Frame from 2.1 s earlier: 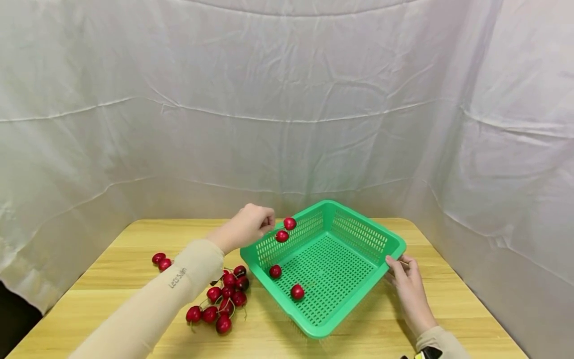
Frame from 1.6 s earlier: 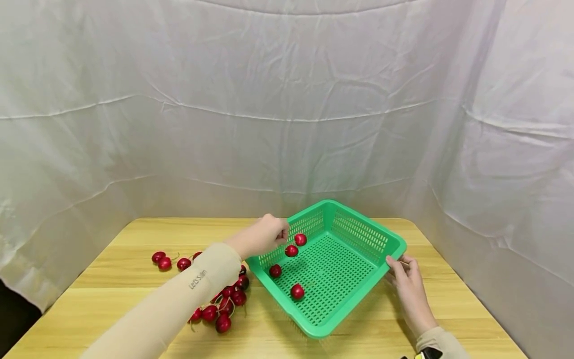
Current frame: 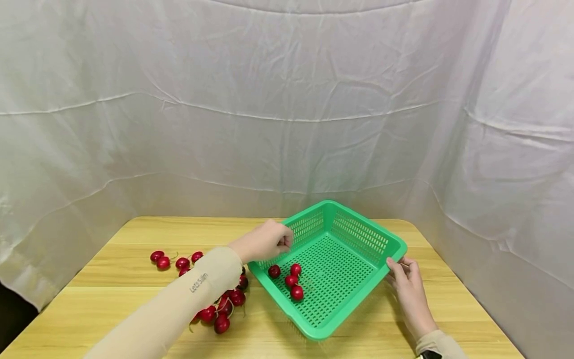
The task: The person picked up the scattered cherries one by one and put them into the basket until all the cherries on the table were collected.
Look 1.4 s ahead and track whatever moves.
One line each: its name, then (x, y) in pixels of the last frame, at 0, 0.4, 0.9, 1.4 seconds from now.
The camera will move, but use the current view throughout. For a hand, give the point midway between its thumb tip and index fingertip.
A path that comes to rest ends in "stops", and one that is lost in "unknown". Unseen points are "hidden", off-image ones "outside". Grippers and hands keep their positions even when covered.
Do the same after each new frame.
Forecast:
left hand: (289, 251) (277, 240) (246, 227) (210, 227)

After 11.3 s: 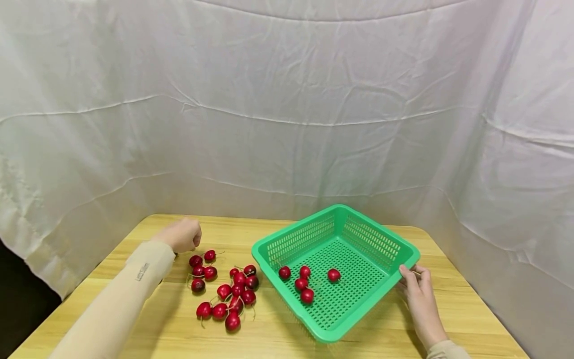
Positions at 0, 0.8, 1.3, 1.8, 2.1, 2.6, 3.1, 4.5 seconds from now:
red cherry: hidden hidden hidden hidden hidden (178, 257) (183, 254) (230, 238)

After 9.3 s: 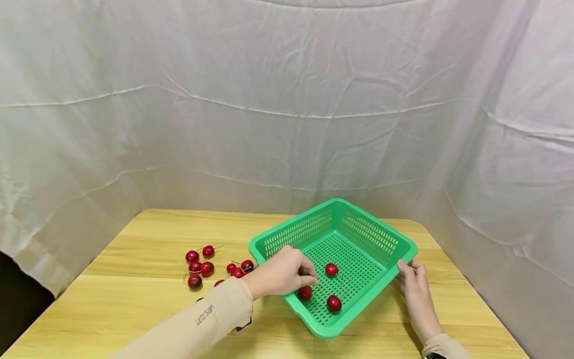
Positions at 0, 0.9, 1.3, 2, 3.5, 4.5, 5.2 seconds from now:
red cherry: (208, 251) (208, 251) (208, 251) (208, 251) hidden (216, 256) (224, 248)
left hand: (319, 283) (296, 249) (261, 218) (232, 240) (224, 248) (220, 241) (223, 230)

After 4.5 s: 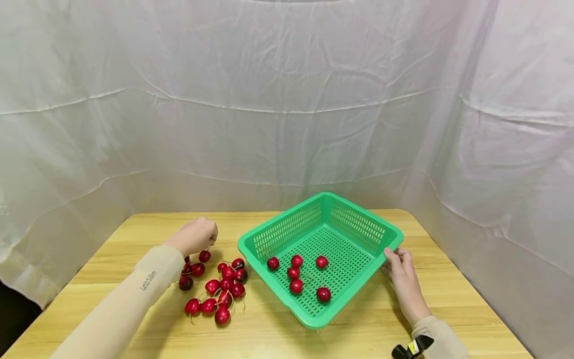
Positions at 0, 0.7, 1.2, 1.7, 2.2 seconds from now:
red cherry: (205, 256) (212, 248) (219, 241) (223, 236) (229, 232)
left hand: (210, 241) (211, 230) (218, 226) (219, 220) (229, 218)

